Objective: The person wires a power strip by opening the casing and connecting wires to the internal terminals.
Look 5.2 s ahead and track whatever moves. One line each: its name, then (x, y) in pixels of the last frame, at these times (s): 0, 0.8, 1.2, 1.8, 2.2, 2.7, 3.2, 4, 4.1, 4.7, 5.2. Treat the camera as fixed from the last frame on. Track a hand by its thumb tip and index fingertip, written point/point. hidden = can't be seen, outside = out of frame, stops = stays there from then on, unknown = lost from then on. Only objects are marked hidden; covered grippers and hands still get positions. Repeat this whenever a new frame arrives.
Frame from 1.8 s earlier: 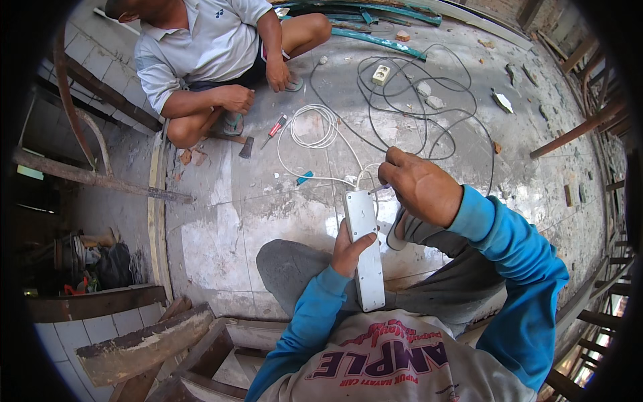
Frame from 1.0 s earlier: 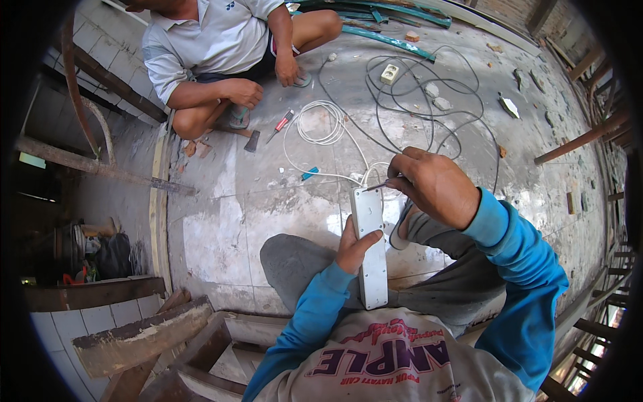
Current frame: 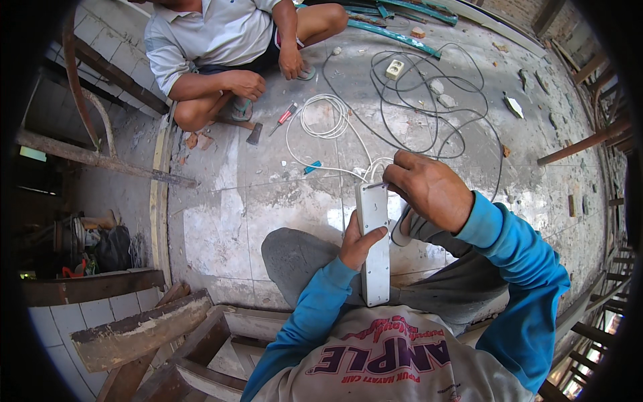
right hand: (403, 192)/(394, 179) (399, 192)/(392, 179) (396, 189)/(384, 175) (389, 185)/(387, 172) (395, 185)/(391, 170) (397, 188)/(392, 170) (387, 186)/(392, 173) (387, 188)/(392, 176) (391, 189)/(392, 176) (395, 189)/(401, 177) (397, 188)/(405, 177)

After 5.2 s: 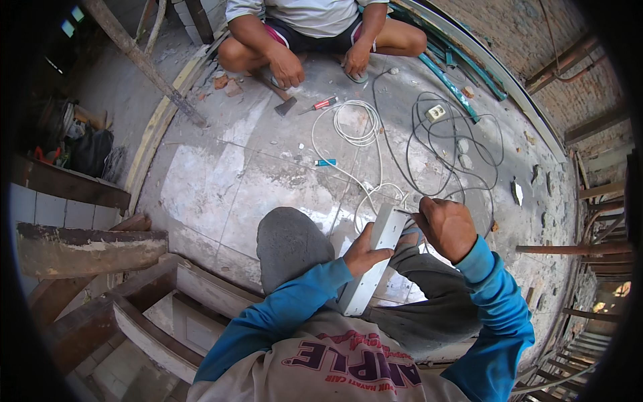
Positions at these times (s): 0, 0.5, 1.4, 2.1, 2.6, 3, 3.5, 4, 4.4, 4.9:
small purple-handled screwdriver: (412, 214) (411, 214) (420, 220) (409, 214) (417, 219) (415, 218) (412, 215) (403, 211) (411, 217) (424, 221)
right hand: (417, 218)/(428, 212) (418, 222)/(426, 212) (416, 222)/(426, 212) (417, 222)/(423, 215) (413, 221)/(419, 214) (414, 217)/(421, 209) (412, 217)/(419, 209) (415, 222)/(412, 209) (414, 219)/(416, 220) (425, 227)/(429, 221)

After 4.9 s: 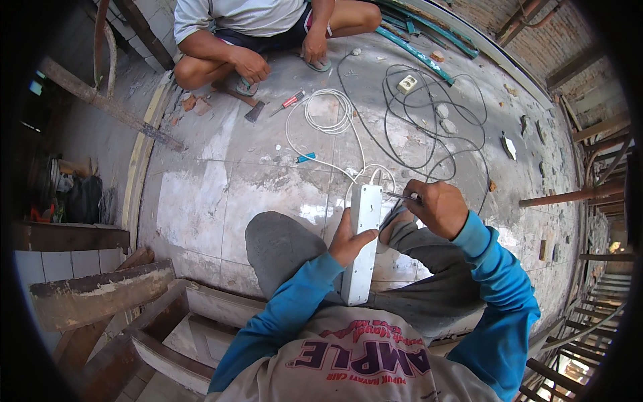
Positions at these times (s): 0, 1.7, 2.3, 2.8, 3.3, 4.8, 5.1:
small purple-handled screwdriver: (408, 197) (403, 193) (392, 192) (385, 184) (393, 192) (412, 200) (416, 205)
right hand: (409, 203)/(413, 196) (412, 197)/(413, 182) (409, 194)/(410, 191) (404, 195)/(403, 189) (403, 201)/(405, 185) (413, 206)/(422, 199) (411, 207)/(417, 202)

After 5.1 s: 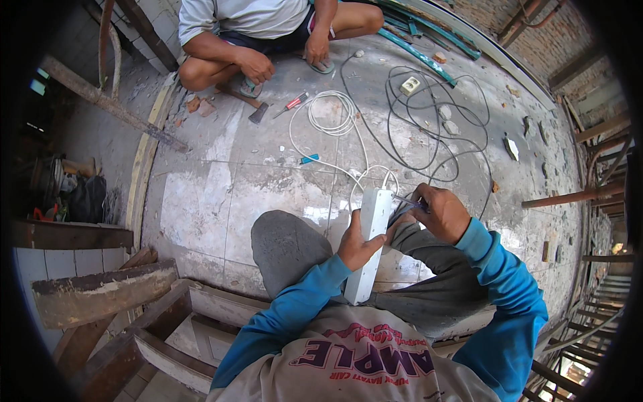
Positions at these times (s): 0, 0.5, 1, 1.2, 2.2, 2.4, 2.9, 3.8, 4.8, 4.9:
small purple-handled screwdriver: (418, 205) (413, 204) (412, 204) (415, 205) (421, 212) (399, 235) (394, 233) (396, 229) (381, 225) (380, 224)
right hand: (413, 207)/(420, 202) (418, 207)/(416, 208) (414, 204)/(412, 205) (417, 206)/(417, 205) (418, 218)/(419, 213) (402, 240)/(403, 233) (397, 239)/(400, 233) (399, 234)/(402, 224) (395, 236)/(388, 217) (395, 237)/(387, 218)

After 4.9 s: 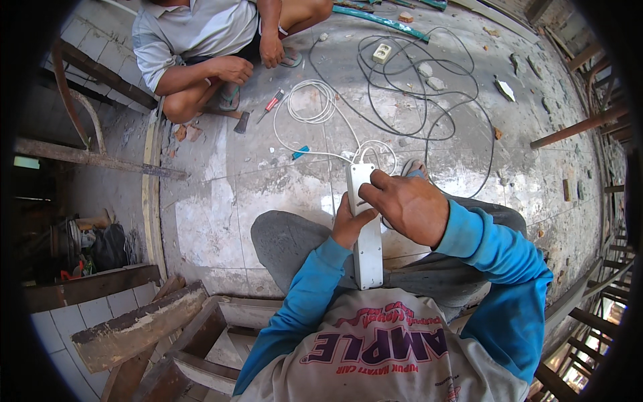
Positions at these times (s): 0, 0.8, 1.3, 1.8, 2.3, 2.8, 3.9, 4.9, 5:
small purple-handled screwdriver: (365, 202) (358, 204) (362, 201) (367, 200) (363, 203) (367, 199) (370, 201) (391, 204) (390, 203)
right hand: (385, 212)/(370, 194) (379, 207)/(365, 190) (376, 204)/(369, 186) (378, 201)/(373, 183) (385, 202)/(374, 185) (377, 199)/(377, 183) (385, 203)/(386, 193) (394, 207)/(402, 197) (393, 206)/(400, 196)

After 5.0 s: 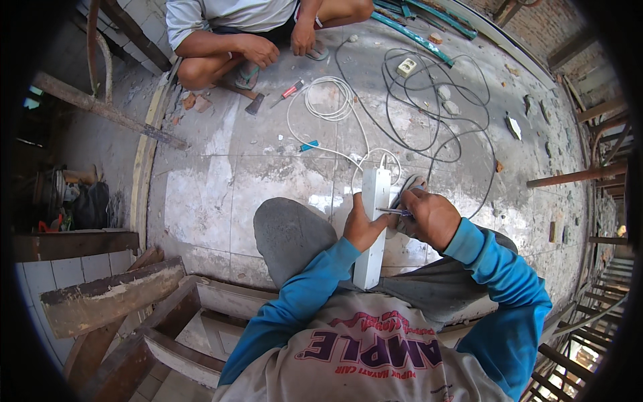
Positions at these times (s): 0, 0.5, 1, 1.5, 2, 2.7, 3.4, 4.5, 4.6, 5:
right hand: (402, 215)/(410, 207) (401, 213)/(411, 206) (399, 217)/(409, 209) (403, 214)/(412, 206) (403, 217)/(406, 212) (408, 214)/(411, 209) (402, 216)/(409, 209) (403, 223)/(402, 218) (403, 221)/(402, 220) (414, 222)/(416, 218)

